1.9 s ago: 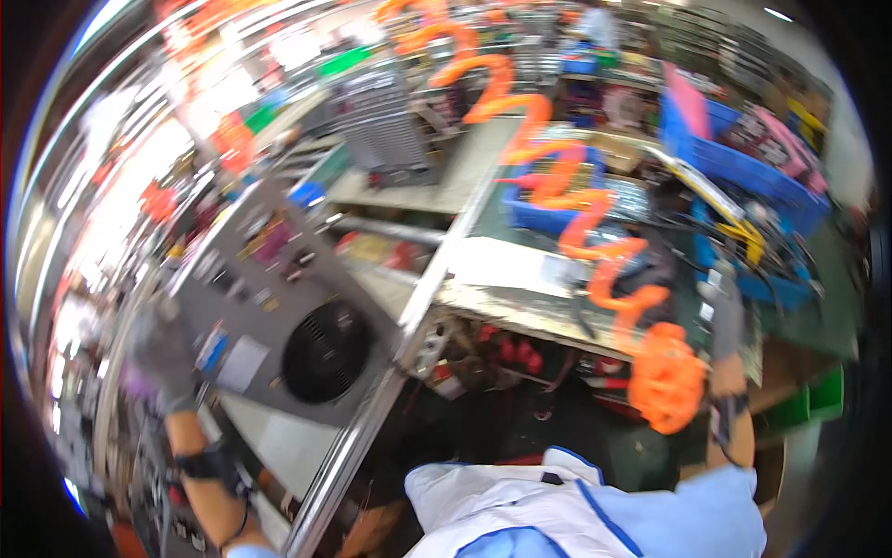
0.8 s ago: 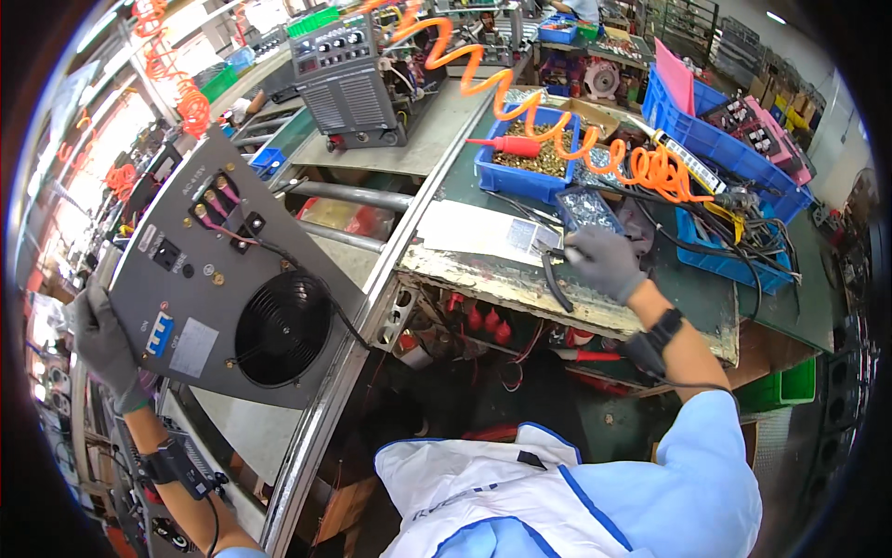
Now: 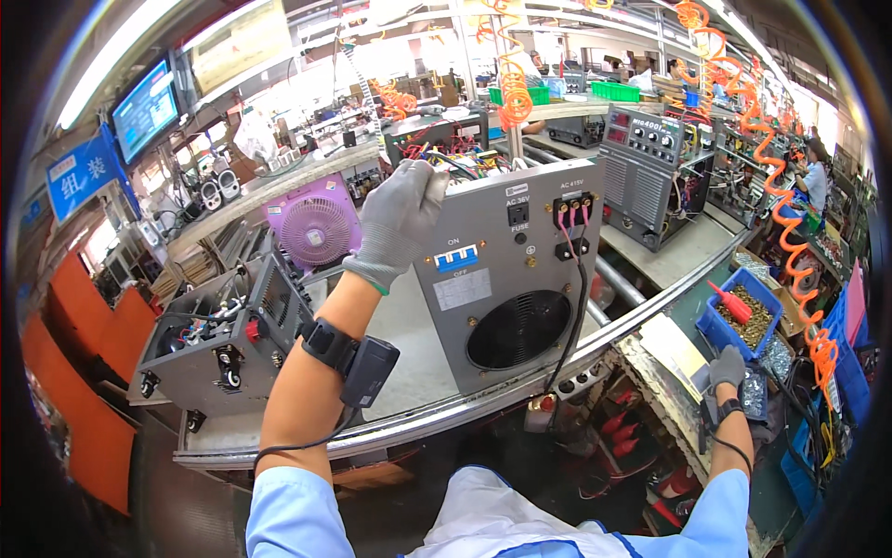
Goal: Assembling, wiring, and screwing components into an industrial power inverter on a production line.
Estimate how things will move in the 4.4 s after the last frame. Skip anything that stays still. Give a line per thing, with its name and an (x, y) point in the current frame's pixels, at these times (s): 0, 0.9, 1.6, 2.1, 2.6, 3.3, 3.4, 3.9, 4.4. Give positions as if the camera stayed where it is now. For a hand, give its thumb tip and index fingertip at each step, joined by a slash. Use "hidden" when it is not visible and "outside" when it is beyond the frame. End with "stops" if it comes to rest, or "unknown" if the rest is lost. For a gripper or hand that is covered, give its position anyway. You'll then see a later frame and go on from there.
metal tweezers: hidden (518, 214) (521, 211) (524, 209) (536, 218) (557, 191) (556, 190) (559, 205) (552, 187)
left hand: (443, 175)/(425, 183) (488, 182)/(508, 173) (498, 191)/(523, 188) (497, 191)/(525, 189) (496, 191)/(516, 190) (477, 174)/(477, 164) (475, 182)/(469, 172) (474, 184)/(467, 182) (473, 183)/(469, 180)
right hand: (717, 361)/(724, 354) (524, 229)/(533, 222) (520, 224)/(529, 216) (523, 220)/(533, 212) (533, 230)/(544, 216) (527, 194)/(527, 200) (527, 194)/(528, 201) (526, 205)/(538, 205) (525, 194)/(527, 201)

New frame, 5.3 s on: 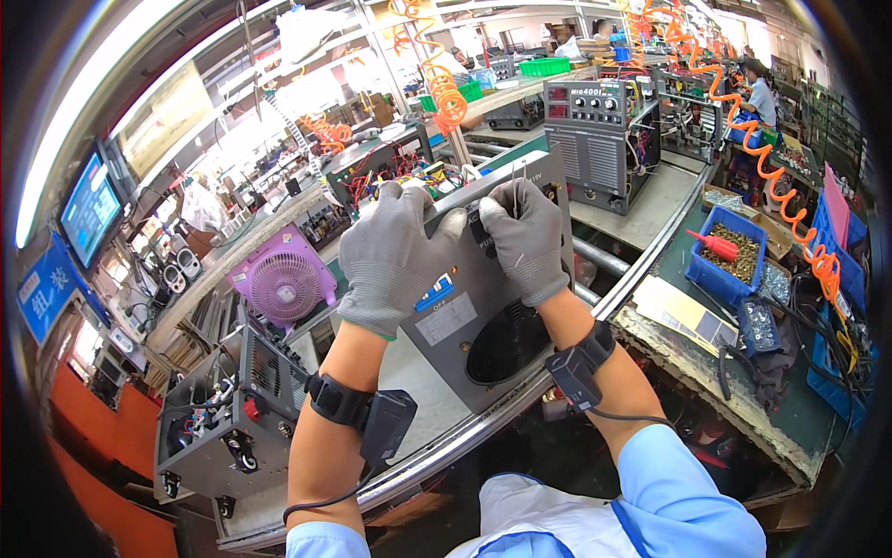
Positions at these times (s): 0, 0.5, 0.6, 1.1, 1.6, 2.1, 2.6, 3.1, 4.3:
metal tweezers: (519, 191) (512, 189) (512, 189) (539, 190) (515, 191) (517, 201) (516, 195) (516, 189) (527, 185)
right hand: (485, 201)/(492, 209) (483, 201)/(491, 210) (486, 200)/(494, 208) (511, 194)/(513, 199) (487, 200)/(496, 207) (486, 207)/(492, 213) (491, 201)/(495, 209) (494, 199)/(497, 206) (495, 207)/(495, 208)

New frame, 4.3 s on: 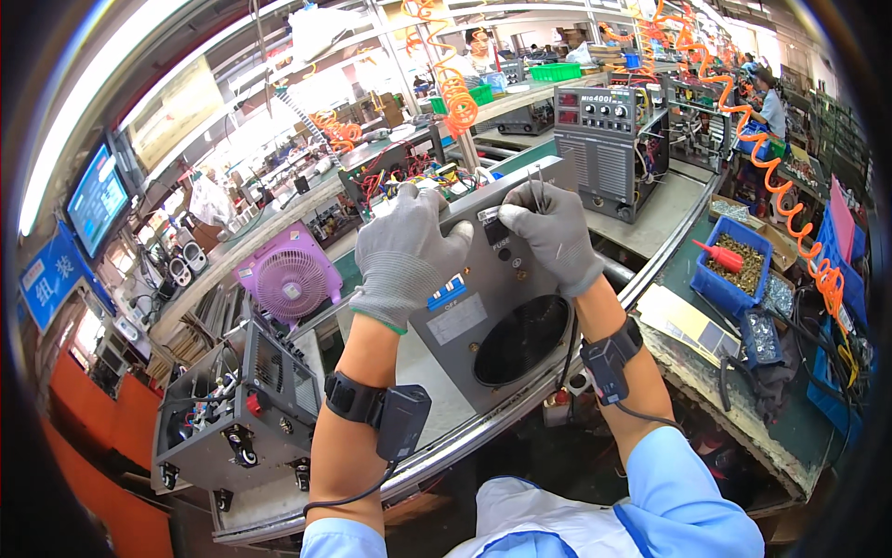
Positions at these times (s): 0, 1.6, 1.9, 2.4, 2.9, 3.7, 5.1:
metal tweezers: (537, 191) (557, 220) (568, 256) (631, 302) (644, 333) (637, 357) hidden
left hand: (461, 229)/(434, 213) (473, 215)/(430, 216) (488, 209)/(432, 211) (471, 219)/(435, 210) (485, 205)/(437, 212) (495, 203)/(446, 207) (425, 210)/(410, 199)
right hand: (504, 212)/(505, 213) (535, 223)/(544, 225) (543, 264)/(550, 268) (602, 309)/(605, 308) (620, 343)/(620, 342) (614, 364)/(613, 363) (699, 338)/(698, 328)

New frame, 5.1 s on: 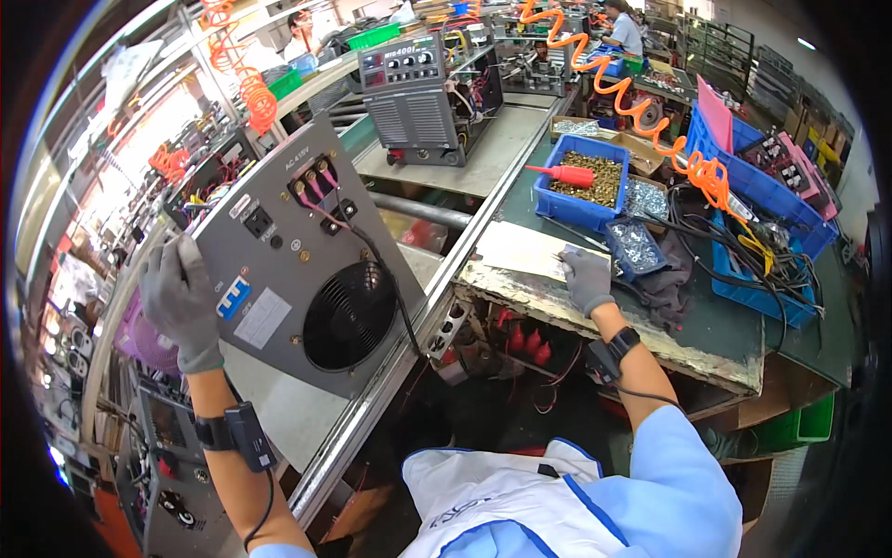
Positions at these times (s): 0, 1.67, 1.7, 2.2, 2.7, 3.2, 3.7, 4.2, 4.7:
grey inverter welder chassis: (293, 258) (239, 319) (237, 317) (239, 254) (259, 265) (261, 272) (272, 271) stops
left hand: (192, 240)/(183, 232) (123, 281)/(116, 269) (122, 285)/(113, 273) (281, 291)/(201, 295) (280, 343)/(201, 361) (190, 374)/(148, 377) (180, 369)/(166, 360) (191, 361)/(161, 353) (194, 368)/(160, 361)
right hand: (567, 267)/(563, 257) (296, 366)/(304, 307) (290, 374)/(301, 310) (389, 171)/(389, 156) (354, 154)/(351, 146) (401, 180)/(400, 164) (407, 187)/(410, 164) (410, 176)/(414, 154) (425, 172)/(427, 146)

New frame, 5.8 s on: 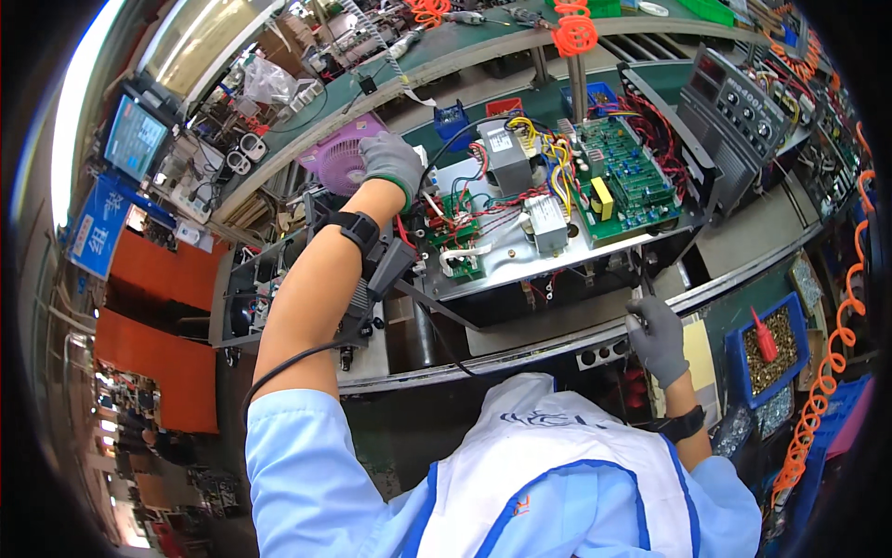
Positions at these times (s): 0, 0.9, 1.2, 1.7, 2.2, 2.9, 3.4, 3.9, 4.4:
red wires: (403, 230) (390, 189) (392, 186) (396, 186) (409, 178) (398, 187) stops
left hand: (406, 168)/(400, 161) (396, 165)/(390, 176) (384, 196)/(389, 213) (386, 199)/(394, 209) (418, 217)/(412, 217) (374, 205)/(385, 207) (399, 216)/(405, 204) (384, 212)/(395, 201) (396, 242)/(409, 200)
right hand: (631, 319)/(632, 306) (576, 325)/(570, 315) (476, 267)/(468, 253) (392, 233)/(414, 216) (451, 183)/(443, 187) (417, 239)/(424, 231) (411, 228)/(411, 221) (413, 242)/(424, 240) (411, 197)/(419, 208)

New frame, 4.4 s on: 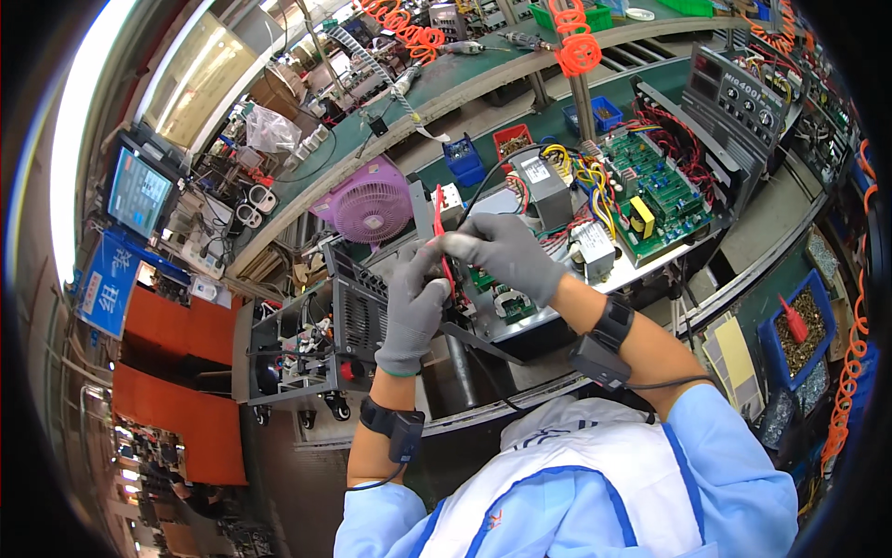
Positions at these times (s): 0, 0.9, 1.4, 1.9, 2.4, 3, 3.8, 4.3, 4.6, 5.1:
left hand: (443, 286)/(450, 240) (422, 305)/(387, 278) (627, 337)/(623, 309) (786, 385)/(791, 383) (760, 388)/(761, 388) (778, 396)/(779, 393) (679, 394)/(680, 398) (646, 374)/(650, 380) (555, 374)/(552, 391) (438, 345)/(451, 358)
right hand: (453, 237)/(460, 247) (484, 268)/(460, 245) (730, 384)/(733, 375) (756, 431)/(763, 424) (765, 432)/(769, 429) (773, 433)/(772, 430) (764, 432)/(767, 425) (773, 403)/(770, 399) (619, 334)/(614, 327) (473, 308)/(473, 299)

